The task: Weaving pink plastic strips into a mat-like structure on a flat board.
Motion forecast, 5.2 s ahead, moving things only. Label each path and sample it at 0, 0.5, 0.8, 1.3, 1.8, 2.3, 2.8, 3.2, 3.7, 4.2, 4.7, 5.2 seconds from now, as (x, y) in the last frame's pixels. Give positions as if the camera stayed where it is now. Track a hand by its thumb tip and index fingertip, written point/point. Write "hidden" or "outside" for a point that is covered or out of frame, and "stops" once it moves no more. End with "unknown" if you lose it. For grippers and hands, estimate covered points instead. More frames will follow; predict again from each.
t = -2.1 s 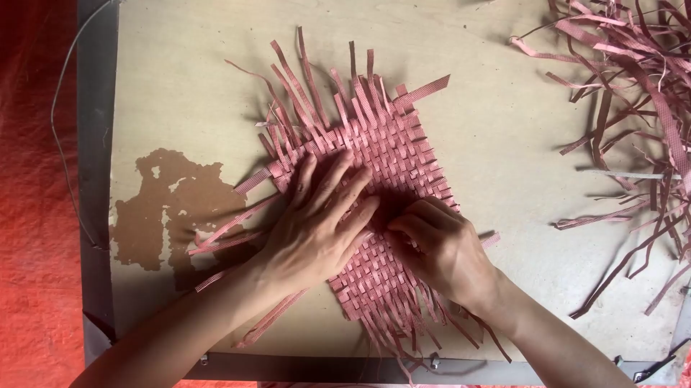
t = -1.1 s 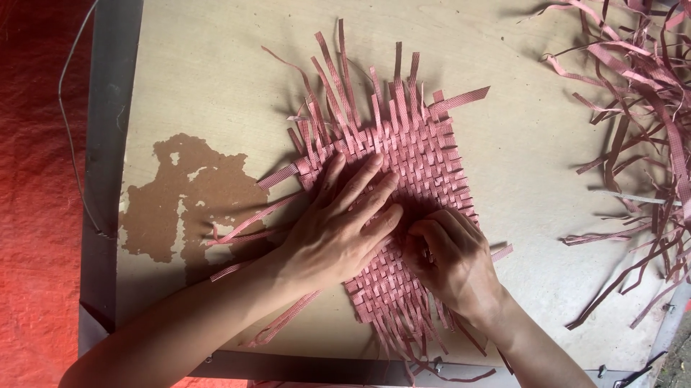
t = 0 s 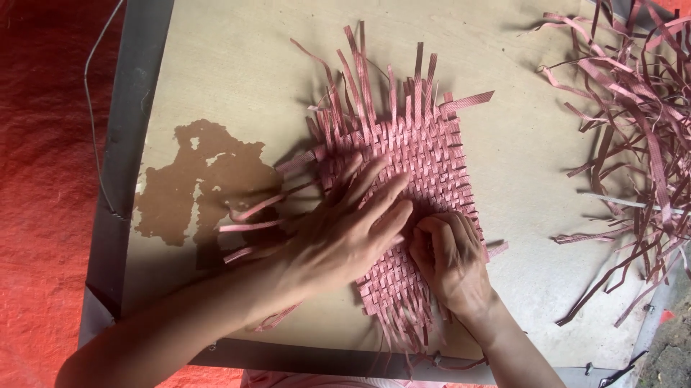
pink woven mat: (397, 203) (417, 204) (439, 203) (421, 195) (400, 197) (407, 195) (405, 194) (402, 194) (403, 199) (393, 195) (399, 201) (392, 201)
left hand: (395, 233)/(403, 203) (12, 351)/(4, 333) (246, 319)/(252, 314) (376, 290)/(393, 282) (347, 283)/(362, 270) (368, 276)/(347, 289) (366, 277)/(358, 291) (373, 279)/(354, 293) (365, 274)/(373, 285) (352, 285)/(366, 279) (350, 286)/(367, 278) (347, 286)/(364, 276)
right hand: (417, 229)/(422, 228) (449, 233)/(451, 237) (472, 240)/(470, 239) (467, 242)/(469, 228) (465, 239)/(466, 238) (468, 240)/(468, 240) (466, 238)/(471, 235) (452, 238)/(461, 228) (452, 250)/(455, 236) (449, 244)/(454, 228) (442, 241)/(450, 227) (447, 236)/(460, 227)

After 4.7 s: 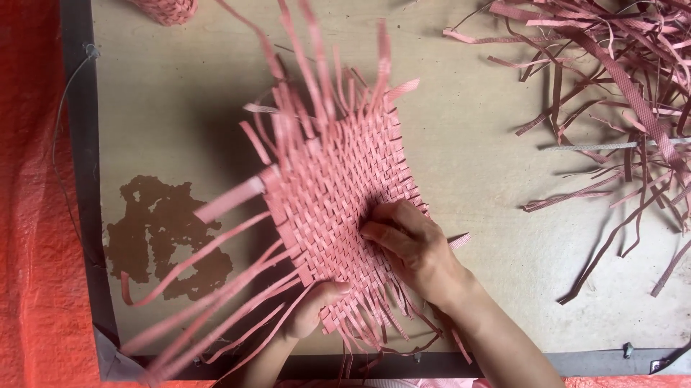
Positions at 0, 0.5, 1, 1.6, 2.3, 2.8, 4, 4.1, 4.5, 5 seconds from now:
pink woven mat: (343, 205) (333, 207) (326, 207) (329, 204) (328, 198) (328, 198) (340, 189) stops
left hand: (330, 295)/(349, 284) (328, 296)/(338, 284) (328, 286)/(319, 310) (326, 284)/(321, 297) (324, 276)/(327, 296) (315, 274)/(323, 271) (190, 299)/(123, 290) (259, 287)/(251, 270) (325, 219)/(338, 203) (321, 227)/(335, 202)
right hand: (363, 241)/(362, 227) (366, 235)/(372, 225) (367, 235)/(370, 223) (376, 240)/(366, 224) (377, 235)/(368, 218) (370, 243)/(365, 221) (416, 236)/(341, 221) (398, 235)/(344, 216) (361, 248)/(359, 210) (358, 246)/(353, 208)

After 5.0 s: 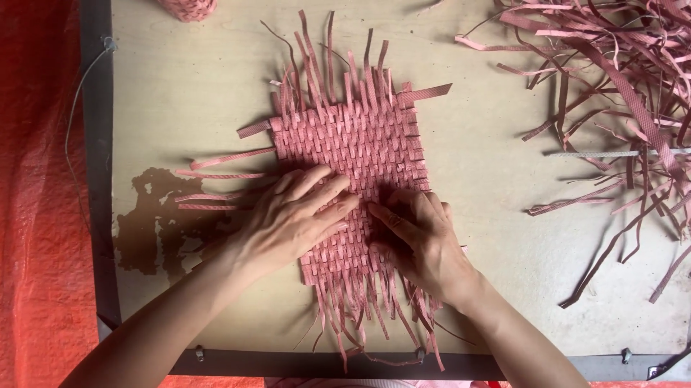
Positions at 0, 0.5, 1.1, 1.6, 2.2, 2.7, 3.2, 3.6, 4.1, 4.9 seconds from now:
left hand: (334, 224)/(349, 200) (340, 225)/(355, 197) (345, 223)/(357, 193) (344, 226)/(360, 197) (364, 227)/(377, 205) (366, 234)/(378, 214) (372, 262)/(356, 188) (367, 268)/(356, 203) (343, 228)/(353, 205) (362, 258)/(349, 217)
right hand: (372, 243)/(369, 206) (373, 243)/(366, 206) (371, 244)/(361, 207) (378, 237)/(367, 208) (402, 222)/(396, 210) (431, 207)/(423, 200) (406, 271)/(405, 203) (380, 264)/(390, 216) (388, 272)/(385, 218) (376, 259)/(371, 228)

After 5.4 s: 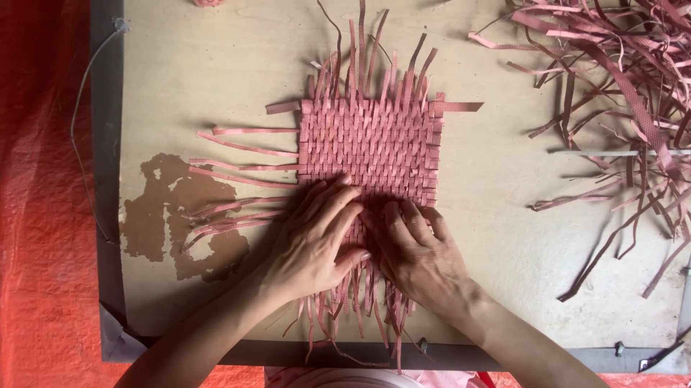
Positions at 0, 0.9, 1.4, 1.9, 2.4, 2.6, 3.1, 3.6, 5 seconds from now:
left hand: (366, 254)/(359, 209) (370, 258)/(362, 224) (370, 255)/(365, 217) stops
right hand: (385, 246)/(368, 218) (377, 241)/(373, 201) (393, 180)/(383, 164) (382, 100)/(380, 110) (374, 113)/(384, 110) (372, 120)/(382, 106) (367, 147)/(373, 117) (365, 158)/(380, 109) (362, 190)/(369, 99)

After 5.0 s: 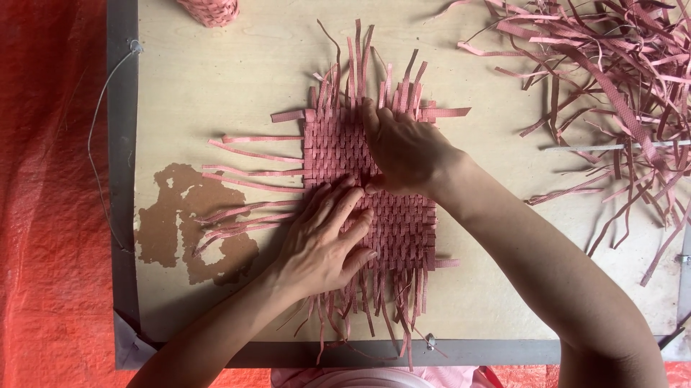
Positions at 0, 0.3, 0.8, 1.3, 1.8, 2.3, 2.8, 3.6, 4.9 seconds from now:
left hand: (376, 253)/(369, 215) (375, 252)/(367, 217) (369, 235)/(371, 199) (369, 233)/(372, 200) (332, 221)/(350, 204) (295, 251)/(319, 240) (301, 263)/(324, 246) (377, 266)/(382, 258) (399, 269)/(398, 252)
right hand: (366, 192)/(369, 106) (363, 193)/(377, 104) (379, 189)/(374, 161) (373, 168)/(369, 147) (406, 216)/(407, 213) (405, 226)/(407, 224) (545, 386)/(543, 357) (423, 302)/(418, 289) (419, 289)/(418, 283)

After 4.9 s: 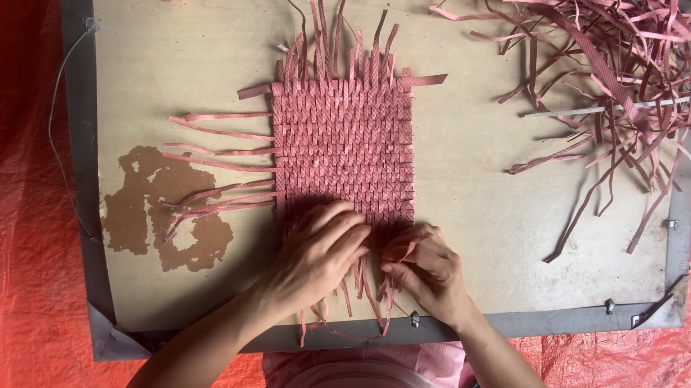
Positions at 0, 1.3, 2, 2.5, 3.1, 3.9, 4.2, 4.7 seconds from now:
left hand: (367, 251)/(365, 233) (359, 257)/(367, 250) (362, 260)/(370, 251) (365, 262)/(370, 246) (359, 258)/(365, 244) (356, 258)/(358, 248) (358, 260)/(364, 241) (361, 274)/(371, 250)
right hand: (384, 269)/(385, 263) (407, 209)/(418, 203) (401, 220)/(392, 214) (383, 246)/(383, 236) (371, 246)/(371, 236) (374, 230)/(381, 244) (379, 226)/(383, 239) (380, 228)/(378, 222)

